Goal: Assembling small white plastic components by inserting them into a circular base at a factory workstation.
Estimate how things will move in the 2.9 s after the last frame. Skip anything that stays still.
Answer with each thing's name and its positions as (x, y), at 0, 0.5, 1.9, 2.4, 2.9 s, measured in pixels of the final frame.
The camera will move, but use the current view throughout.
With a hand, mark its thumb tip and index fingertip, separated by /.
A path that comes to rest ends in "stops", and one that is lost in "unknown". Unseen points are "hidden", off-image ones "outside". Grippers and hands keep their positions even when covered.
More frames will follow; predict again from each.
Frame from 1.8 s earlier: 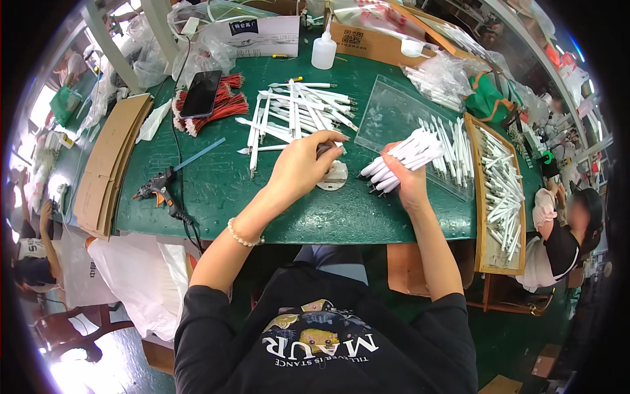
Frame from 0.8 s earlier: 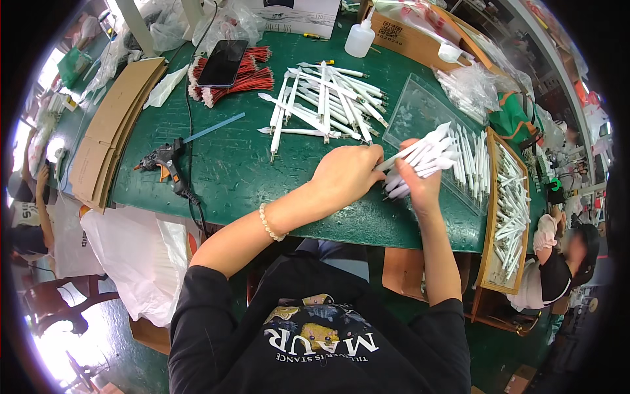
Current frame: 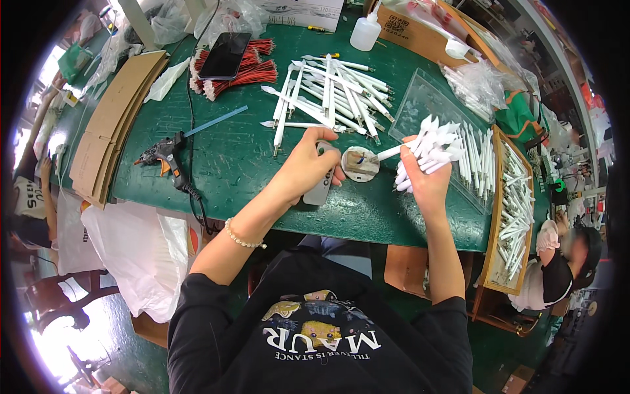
bundle of white LED candles: (429, 152) (416, 141) (409, 133) (407, 134) (402, 133)
small grey remote control: (319, 177) (324, 187) stops
left hand: (340, 154)/(335, 140) (339, 163)/(335, 151) stops
right hand: (403, 151)/(406, 142) (390, 143)/(394, 134) (385, 139)/(386, 134) (382, 140)/(384, 132) (378, 140)/(381, 128)

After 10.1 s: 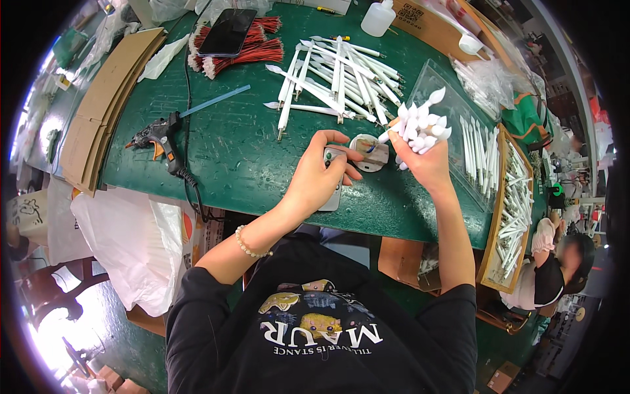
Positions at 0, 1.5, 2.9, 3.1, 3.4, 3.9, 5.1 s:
bundle of white LED candles: (419, 131) (415, 127) (396, 79) (414, 91) (438, 118) (436, 140) (421, 117)
right hand: (393, 136)/(395, 127) (390, 135)/(390, 127) (377, 82)/(387, 82) (394, 92)/(399, 91) (414, 115)/(418, 107) (417, 135)/(421, 131) (391, 111)/(399, 113)

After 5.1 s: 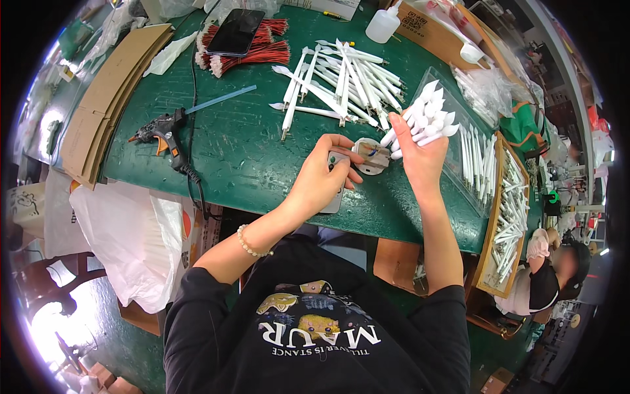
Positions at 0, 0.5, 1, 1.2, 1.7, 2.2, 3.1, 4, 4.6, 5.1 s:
bundle of white LED candles: (422, 123) (423, 123) (424, 125) (422, 123) (412, 81) (448, 141) (435, 128) (422, 150) (460, 155) (453, 159)
small grey remote control: (335, 182) (335, 183) (336, 185) (335, 185) (335, 184) (336, 184) (336, 183) (332, 201) (242, 226) (227, 231)
white LED candle: hidden hidden hidden hidden hidden (426, 136) (410, 130) (388, 146) (263, 137) (240, 144)
left hand: (346, 161)/(349, 146) (346, 161)/(349, 145) (350, 163)/(352, 148) (350, 163)/(353, 149) (350, 163)/(352, 149) (351, 164)/(353, 151) (349, 164)/(353, 149) (358, 178)/(357, 177) (247, 189)/(251, 187) (228, 193)/(234, 190)
right hand: (394, 116)/(401, 118) (392, 120)/(399, 120) (392, 120)/(398, 117) (391, 119)/(398, 119) (393, 80)/(400, 81) (428, 132)/(428, 125) (415, 121)/(417, 118) (407, 138)/(401, 132) (451, 137)/(452, 135) (442, 143)/(442, 143)

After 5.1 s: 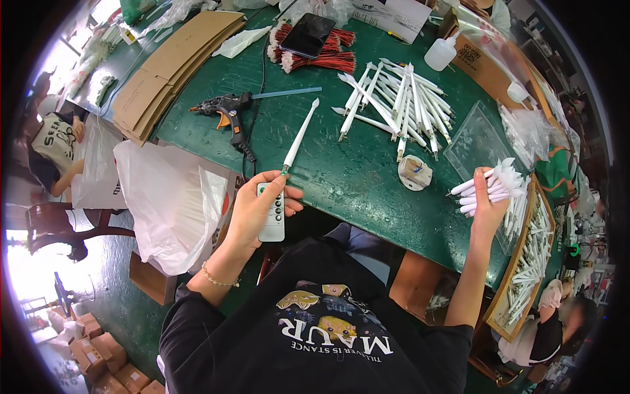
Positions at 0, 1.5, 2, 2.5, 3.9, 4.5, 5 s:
bundle of white LED candles: (488, 188) (466, 160) (459, 159) (460, 158) (479, 172) (480, 166) (473, 151)
small grey remote control: (271, 212) (383, 198) stops
white LED candle: hidden (460, 148) (455, 144) (455, 143) (420, 128) stops
left hand: (281, 177)/(285, 176) (401, 180)/(400, 163) (400, 181)/(402, 163) (399, 183)/(401, 165) (399, 183)/(404, 167) (399, 184)/(404, 168) (398, 183)/(402, 163)
right hand: (481, 171)/(481, 171) (447, 149)/(450, 146) (440, 148)/(444, 145) (439, 148)/(442, 143) (466, 157)/(464, 155) (460, 146)/(466, 154) (448, 137)/(455, 147)

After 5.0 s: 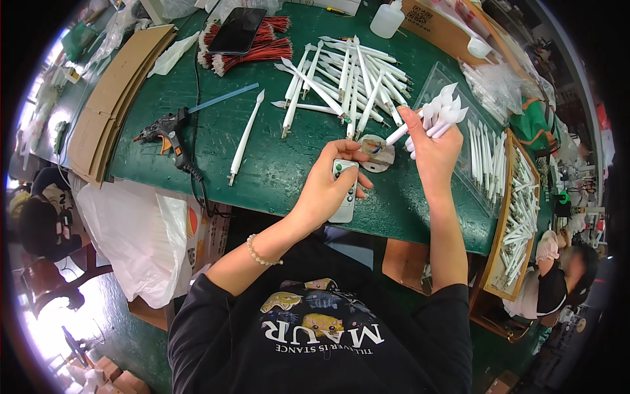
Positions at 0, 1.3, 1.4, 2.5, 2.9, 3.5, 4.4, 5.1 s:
bundle of white LED candles: (435, 120) (416, 98) (417, 93) (451, 150) (444, 143) (430, 127) (418, 119) (420, 122)
right hand: (404, 109)/(414, 118) (391, 88)/(403, 100) (390, 84)/(403, 95) (443, 131)/(437, 134) (424, 129)/(419, 131) (404, 118)/(406, 122) (393, 114)/(398, 114) (394, 118)/(398, 115)

